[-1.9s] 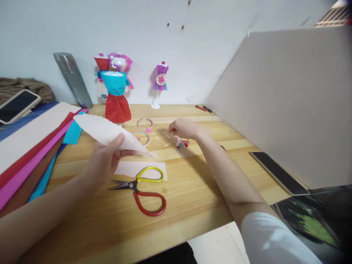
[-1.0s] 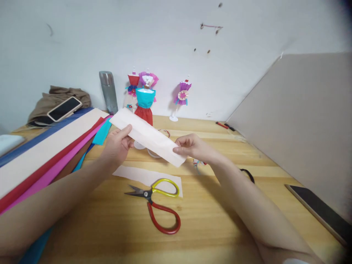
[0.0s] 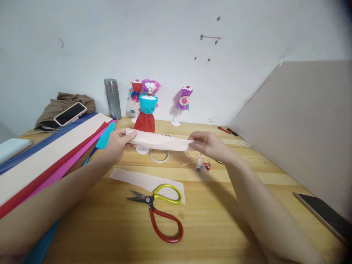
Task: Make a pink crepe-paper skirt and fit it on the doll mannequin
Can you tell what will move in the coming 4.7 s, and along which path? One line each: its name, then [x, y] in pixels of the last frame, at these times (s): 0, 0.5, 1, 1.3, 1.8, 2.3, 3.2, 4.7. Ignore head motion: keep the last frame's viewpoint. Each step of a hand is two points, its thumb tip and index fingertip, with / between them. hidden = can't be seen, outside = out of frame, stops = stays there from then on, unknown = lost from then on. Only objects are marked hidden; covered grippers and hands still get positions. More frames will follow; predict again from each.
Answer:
wide pale pink crepe-paper strip: [158, 141] [164, 140] [165, 140] [166, 140] [166, 142] [163, 142] [154, 133] [148, 121]
thin white stick: hidden [201, 134] [201, 134] [201, 134] [199, 133] [197, 134] [191, 129] [179, 120]
thin white stick: hidden [128, 134] [130, 134] [131, 135] [132, 135] [130, 134] [122, 123] [118, 112]
left hand: [139, 133]/[138, 134] [139, 131]/[136, 133] [135, 129]/[138, 134] [125, 121]/[138, 130] [145, 136]/[140, 138] [141, 136]/[136, 139] [128, 129]/[126, 127] [123, 116]/[123, 114]
right hand: [190, 145]/[191, 147] [191, 137]/[196, 140] [192, 137]/[197, 140] [193, 137]/[198, 141] [191, 137]/[197, 140] [189, 138]/[196, 144] [187, 132]/[189, 133] [174, 123]/[177, 123]

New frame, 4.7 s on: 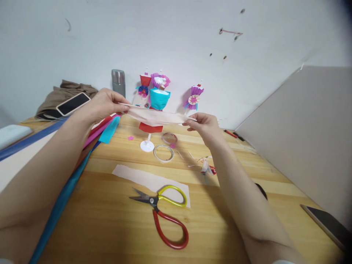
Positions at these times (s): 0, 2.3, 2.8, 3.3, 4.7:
wide pale pink crepe-paper strip: [157, 117] [159, 178] [201, 160] [201, 192] [125, 88]
thin white stick: [190, 119] [196, 148] [253, 131] [297, 154] hidden
left hand: [131, 109]/[131, 108] [173, 178]/[158, 181] [157, 183]/[142, 186] [166, 171]/[169, 166] [162, 115]/[164, 109]
right hand: [184, 122]/[187, 122] [188, 153]/[186, 155] [237, 134]/[237, 133] [273, 154]/[263, 151] [180, 182]/[182, 187]

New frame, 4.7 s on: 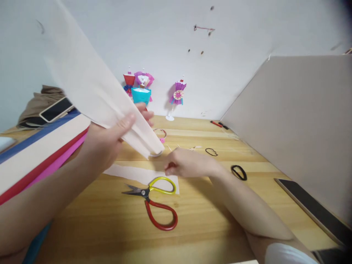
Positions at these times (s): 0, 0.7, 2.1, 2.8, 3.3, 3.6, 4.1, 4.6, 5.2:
wide pale pink crepe-paper strip: [99, 92] [75, 86] [112, 109] [111, 107] [110, 107] [112, 104] [114, 104] [113, 104] [116, 106]
scissors with red and yellow handles: [150, 197] [145, 198] [176, 133] [164, 149] [166, 148] [165, 149] [166, 148] [164, 149] [160, 152]
left hand: [137, 113]/[141, 107] [105, 96]/[107, 90] [149, 129]/[144, 119] [133, 114]/[138, 109] [134, 112]/[137, 105] [138, 116]/[137, 107] [142, 122]/[140, 109] [143, 120]/[141, 107] [143, 124]/[141, 109]
right hand: [167, 172]/[170, 177] [160, 199]/[146, 192] [172, 132]/[160, 132] [173, 142]/[152, 169] [174, 141]/[152, 168] [173, 139]/[156, 169] [172, 142]/[151, 166] [166, 146]/[156, 169] [165, 150]/[146, 167]

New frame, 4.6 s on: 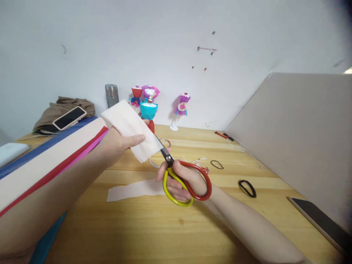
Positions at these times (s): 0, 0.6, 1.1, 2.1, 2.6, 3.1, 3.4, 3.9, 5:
wide pale pink crepe-paper strip: [125, 119] [128, 120] [131, 123] [133, 126] [137, 130] [137, 129] [137, 129] [139, 132] [143, 135]
left hand: [152, 135]/[150, 121] [152, 139]/[150, 122] [154, 142]/[154, 127] [158, 149]/[157, 133] [150, 134]/[148, 129] [151, 137]/[148, 128] [151, 138]/[148, 129] [154, 139]/[152, 127] [153, 141]/[150, 135]
right hand: [173, 160]/[163, 183] [173, 164]/[153, 180] [173, 160]/[162, 184] [171, 162]/[158, 182] [168, 164]/[163, 185] [175, 162]/[158, 189] [175, 162]/[157, 188] [176, 161]/[167, 193] [176, 160]/[173, 186]

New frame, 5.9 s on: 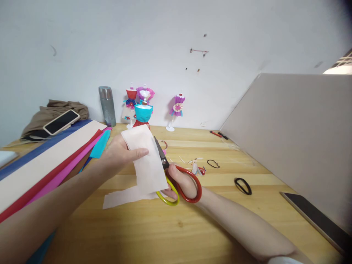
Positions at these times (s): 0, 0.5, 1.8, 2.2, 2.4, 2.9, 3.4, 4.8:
wide pale pink crepe-paper strip: [141, 143] [139, 142] [140, 145] [139, 144] [139, 144] [140, 146] [143, 148] [145, 159]
left hand: [152, 149]/[152, 140] [143, 140]/[146, 130] [152, 144]/[147, 137] [150, 143]/[146, 136] [150, 143]/[146, 136] [150, 144]/[147, 138] [153, 148]/[149, 139] [150, 143]/[148, 137]
right hand: [171, 163]/[169, 190] [167, 168]/[170, 191] [169, 168]/[163, 193] [172, 165]/[170, 193] [171, 166]/[170, 195] [169, 168]/[166, 199] [170, 167]/[166, 197] [168, 169]/[159, 195]

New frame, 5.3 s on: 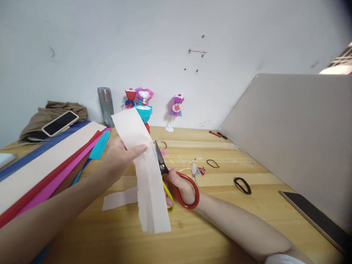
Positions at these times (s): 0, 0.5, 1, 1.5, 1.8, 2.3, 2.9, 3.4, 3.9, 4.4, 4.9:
wide pale pink crepe-paper strip: [145, 161] [145, 162] [147, 167] [148, 169] [149, 171] [149, 170] [147, 174] [148, 175] stops
left hand: [149, 144]/[147, 138] [149, 144]/[146, 137] [152, 150]/[149, 143] [153, 152]/[152, 145] [155, 153]/[154, 146] [150, 149]/[150, 143] [150, 145]/[149, 142] [151, 149]/[152, 143] [152, 150]/[153, 144] [156, 152]/[156, 147] [155, 154]/[155, 152]

